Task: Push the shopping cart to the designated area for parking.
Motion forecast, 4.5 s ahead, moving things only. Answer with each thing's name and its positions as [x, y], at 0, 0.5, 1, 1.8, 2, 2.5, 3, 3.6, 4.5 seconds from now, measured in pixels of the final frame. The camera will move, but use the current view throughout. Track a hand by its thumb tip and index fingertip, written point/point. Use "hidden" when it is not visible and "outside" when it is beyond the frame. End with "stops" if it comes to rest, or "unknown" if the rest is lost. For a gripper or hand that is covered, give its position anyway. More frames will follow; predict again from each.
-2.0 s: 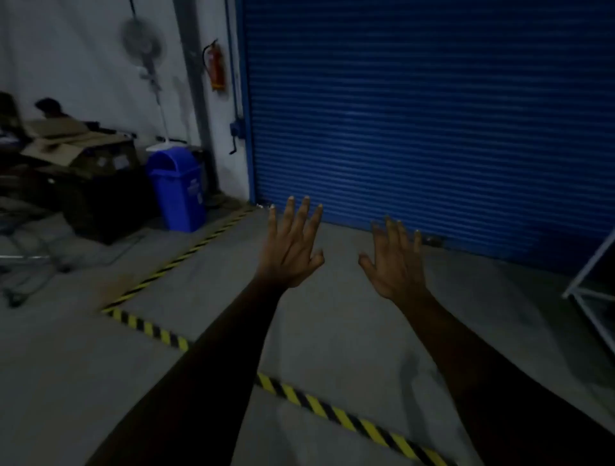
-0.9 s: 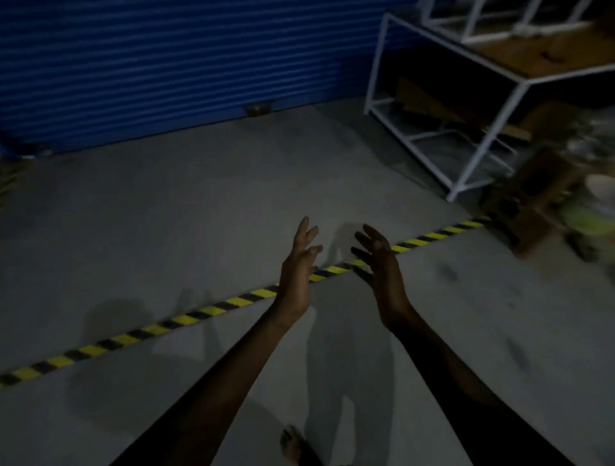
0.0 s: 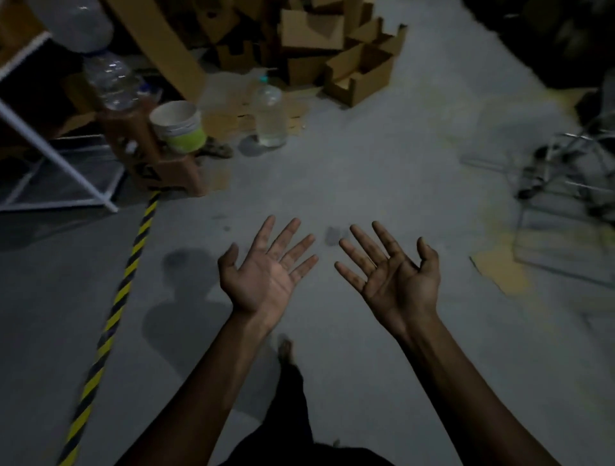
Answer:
metal shopping cart with white label on handle: [581, 159] [581, 159] [581, 159] [581, 159] [581, 159] [581, 159] [581, 159] outside outside
left hand: [246, 237]/[281, 216] [426, 104]/[440, 107] [574, 81]/[566, 64] outside outside outside outside outside outside
right hand: [412, 237]/[369, 226] [525, 137]/[509, 135] [587, 114]/[606, 106] outside outside outside outside outside outside

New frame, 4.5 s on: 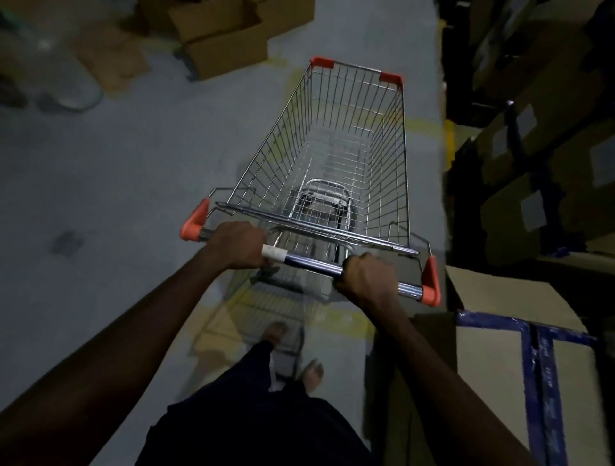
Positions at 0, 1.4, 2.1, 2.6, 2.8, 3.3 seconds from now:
metal shopping cart with white label on handle: [325, 181] [19, 202] outside outside outside outside
left hand: [267, 261]/[259, 245] outside outside outside outside outside
right hand: [342, 275]/[353, 276] outside/[15, 230] outside outside outside outside

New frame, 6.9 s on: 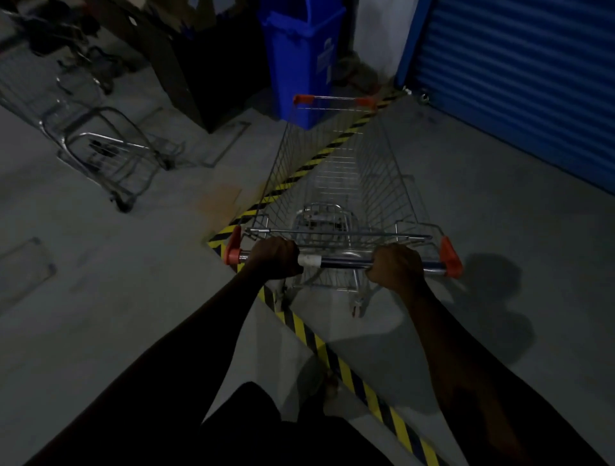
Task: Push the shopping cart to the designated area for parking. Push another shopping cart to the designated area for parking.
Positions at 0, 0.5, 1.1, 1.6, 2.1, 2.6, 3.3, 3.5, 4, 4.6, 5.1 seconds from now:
metal shopping cart with white label on handle: [332, 192] [321, 134] [311, 115] [345, 193] stops
right hand: [371, 270]/[378, 265] [329, 204]/[337, 203] [310, 184]/[323, 176] [432, 276]/[436, 272] outside unknown

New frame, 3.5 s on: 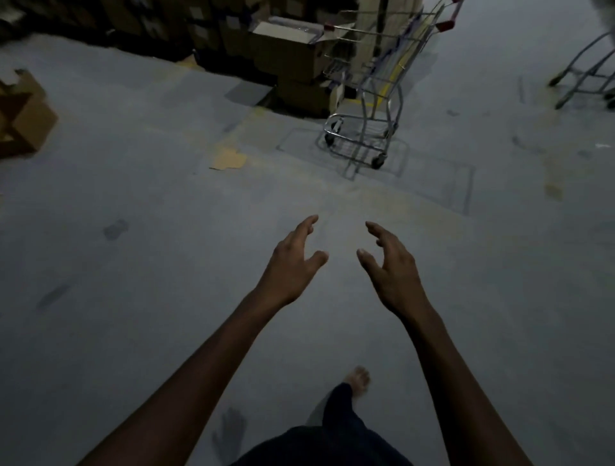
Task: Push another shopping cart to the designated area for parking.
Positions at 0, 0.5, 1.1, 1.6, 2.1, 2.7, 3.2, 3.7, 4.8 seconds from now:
metal shopping cart with one red front corner: [377, 77] [377, 77] [377, 77] [377, 77] [377, 77] [377, 77] [368, 69] [362, 72] [339, 133]
left hand: [324, 250]/[315, 214] [415, 167]/[406, 136] [471, 89]/[459, 59] [495, 53]/[477, 31] [493, 20]/[472, 7] [476, 8]/[456, 1] [461, 13]/[450, 24] [449, 24]/[441, 31] [451, 70]/[444, 78]
right hand: [359, 248]/[368, 221] [432, 164]/[439, 143] [478, 97]/[494, 74] [495, 64]/[509, 42] [492, 35]/[497, 14] [478, 16]/[473, 0] [463, 17]/[450, 14] [453, 15]/[448, 15] [444, 55]/[437, 56]

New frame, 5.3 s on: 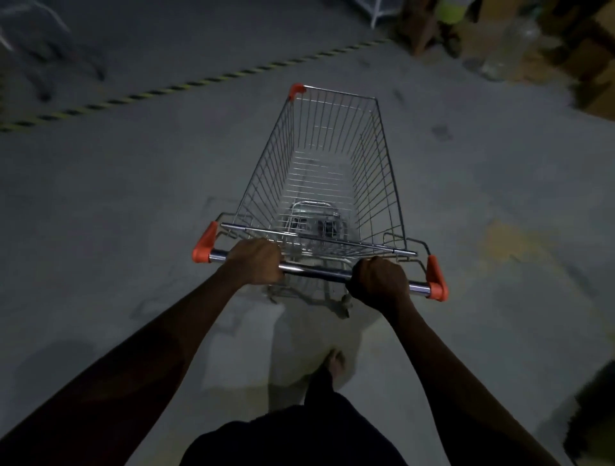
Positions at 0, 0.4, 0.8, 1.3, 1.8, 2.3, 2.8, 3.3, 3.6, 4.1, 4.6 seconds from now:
metal shopping cart with one red front corner: [322, 187] [261, 155] [209, 117] [159, 71] [131, 24] outside outside outside outside outside outside
left hand: [280, 272]/[272, 262] [254, 212]/[241, 212] [196, 157]/[185, 158] [137, 93]/[128, 97] [121, 37]/[113, 43] outside/[94, 2] outside outside outside outside outside
right hand: [353, 277]/[365, 276] [312, 191]/[327, 194] [254, 143]/[263, 137] [181, 86]/[191, 84] [160, 31]/[167, 29] outside outside outside outside outside outside

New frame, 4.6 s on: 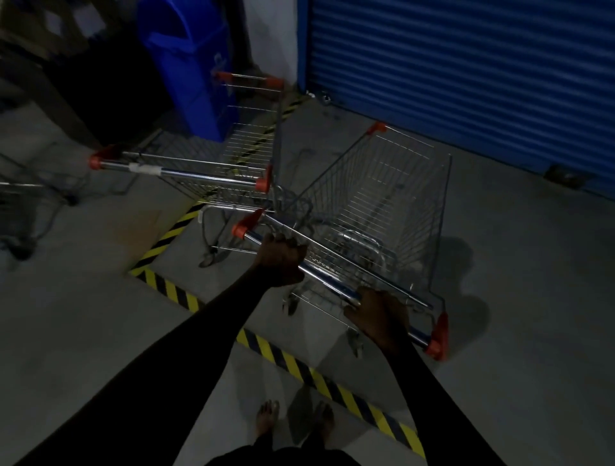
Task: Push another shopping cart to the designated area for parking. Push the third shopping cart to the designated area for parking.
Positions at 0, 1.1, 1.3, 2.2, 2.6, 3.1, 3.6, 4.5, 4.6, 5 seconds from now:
metal shopping cart with one red front corner: [360, 231] [332, 293] [332, 293] hidden hidden hidden hidden hidden hidden hidden
left hand: [293, 286]/[292, 263] [59, 392]/[63, 371] outside unknown
right hand: [346, 306]/[356, 298] [130, 349]/[130, 336] [46, 419]/[51, 402] unknown

